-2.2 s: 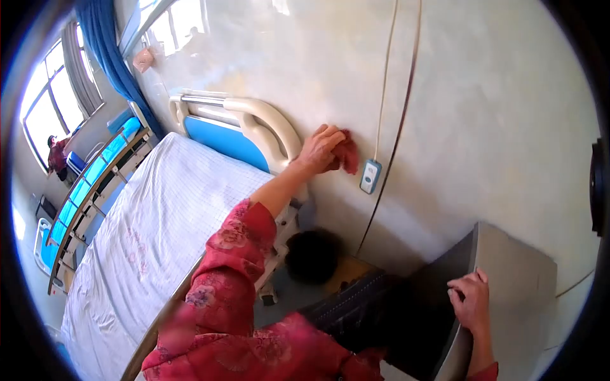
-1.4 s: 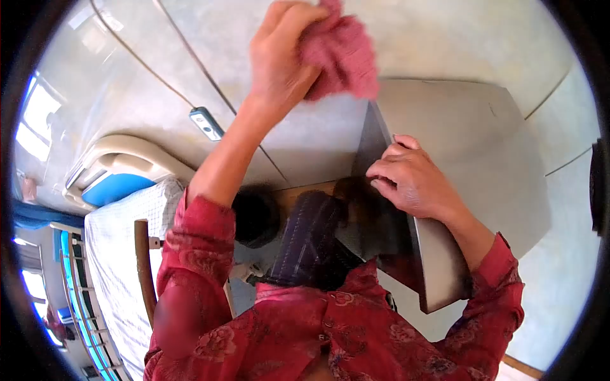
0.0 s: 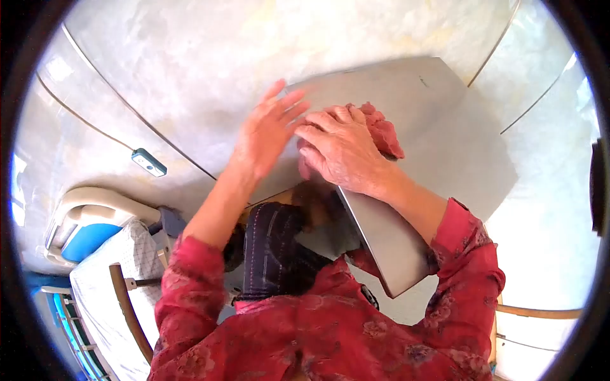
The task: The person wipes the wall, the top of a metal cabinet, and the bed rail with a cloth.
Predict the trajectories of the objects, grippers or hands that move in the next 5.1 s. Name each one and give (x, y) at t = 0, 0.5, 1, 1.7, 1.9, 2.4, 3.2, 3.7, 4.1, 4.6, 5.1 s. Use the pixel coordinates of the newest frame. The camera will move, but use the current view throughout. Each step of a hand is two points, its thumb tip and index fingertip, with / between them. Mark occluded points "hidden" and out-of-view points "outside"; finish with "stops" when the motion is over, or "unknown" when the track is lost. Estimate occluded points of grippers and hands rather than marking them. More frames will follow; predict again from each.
pink cloth: (377, 129) (423, 89) (402, 65) (394, 63) (422, 59) (387, 75) (481, 136) (378, 61) (437, 68) (426, 127) (455, 173)
left hand: (273, 102)/(288, 85) (185, 253)/(188, 241) (166, 251)/(170, 237) (162, 248)/(165, 230) (161, 249)/(164, 232) (170, 247)/(173, 235) (122, 237)/(118, 219) (117, 260)/(112, 252) (112, 259)/(107, 253) (110, 245)/(107, 237) (119, 250)/(118, 247)
right hand: (310, 147)/(303, 128) (417, 90)/(421, 86) (401, 78)/(398, 75) (399, 65)/(400, 63) (420, 61)/(425, 64) (391, 87)/(387, 80) (480, 154)/(478, 143) (388, 73)/(383, 67) (435, 68)/(436, 64) (445, 144)/(435, 124) (462, 192)/(454, 176)

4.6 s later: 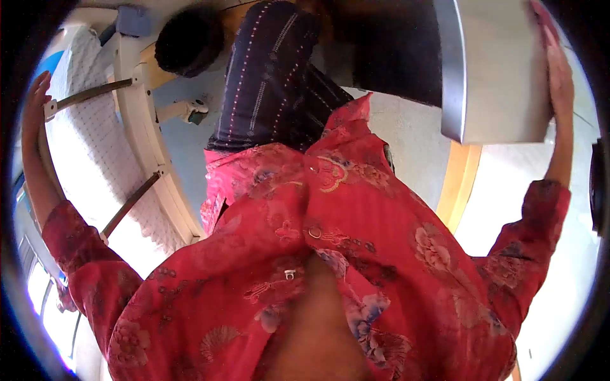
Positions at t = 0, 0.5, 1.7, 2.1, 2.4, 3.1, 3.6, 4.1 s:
pink cloth: hidden (558, 83) hidden hidden hidden outside hidden (454, 4)

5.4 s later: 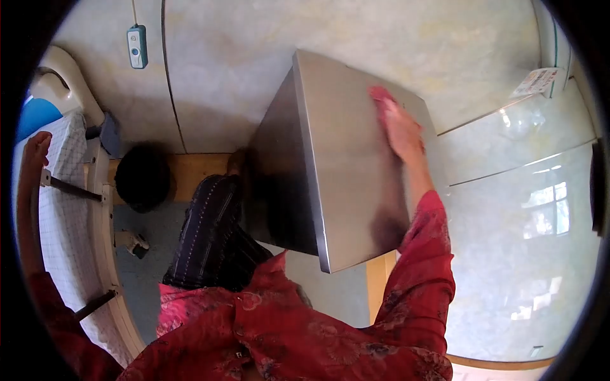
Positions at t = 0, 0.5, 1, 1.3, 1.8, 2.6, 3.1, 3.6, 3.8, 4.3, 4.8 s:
pink cloth: (382, 97) (433, 122) (349, 65) (424, 97) (434, 127) (445, 209) (438, 224) (412, 218) (375, 229) (336, 204) (315, 81)
right hand: (390, 115)/(389, 105) (427, 127)/(428, 123) (359, 81)/(354, 74) (421, 99)/(424, 96) (433, 124)/(435, 135) (448, 194)/(446, 199) (447, 205)/(451, 205) (404, 234)/(417, 220) (363, 254)/(381, 233) (335, 240)/(324, 214) (323, 100)/(315, 83)

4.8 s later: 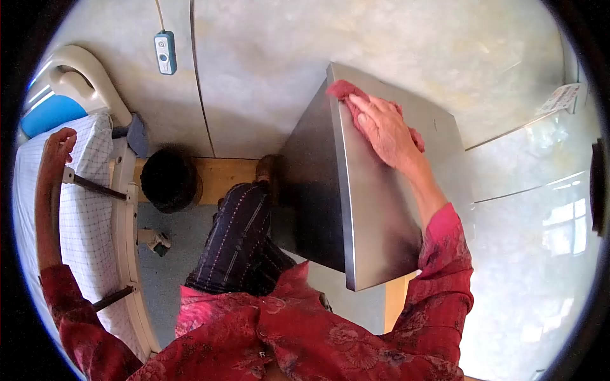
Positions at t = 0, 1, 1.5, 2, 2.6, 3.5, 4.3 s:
pink cloth: (353, 98) (394, 81) (310, 62) (375, 77) (353, 66) (383, 163) (372, 101)
right hand: (360, 118)/(353, 99) (389, 86)/(393, 85) (328, 69)/(324, 61) (381, 78)/(384, 76) (362, 76)/(360, 69) (361, 197)/(355, 178) (348, 125)/(339, 108)

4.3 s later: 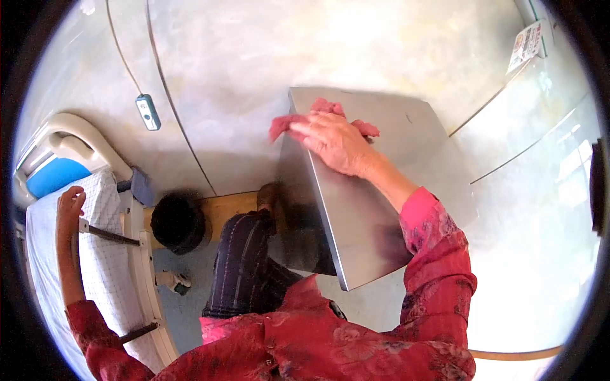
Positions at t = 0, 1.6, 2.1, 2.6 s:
right hand: (306, 142)/(296, 128) (420, 123)/(420, 116) unknown

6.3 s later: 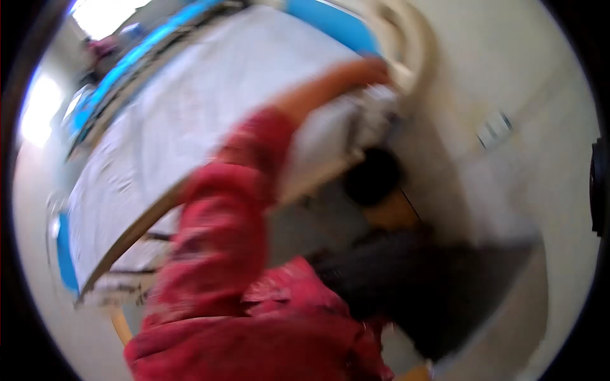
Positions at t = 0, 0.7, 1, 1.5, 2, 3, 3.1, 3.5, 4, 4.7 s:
pink cloth: hidden outside outside outside outside (550, 306) (552, 284) (528, 251) (510, 249) (461, 280)
left hand: (378, 87)/(378, 87) (373, 57)/(372, 57) (371, 64)/(368, 64) (373, 66)/(371, 65) (373, 69)/(371, 69) (389, 81)/(381, 82) (391, 82)/(384, 84) (390, 83)/(379, 82) (397, 83)/(388, 81) (461, 257)/(471, 247)
right hand: outside outside outside outside outside (546, 306)/(548, 305) (547, 290)/(550, 285) (524, 265)/(528, 257) (512, 255)/(514, 256) (469, 276)/(478, 249)

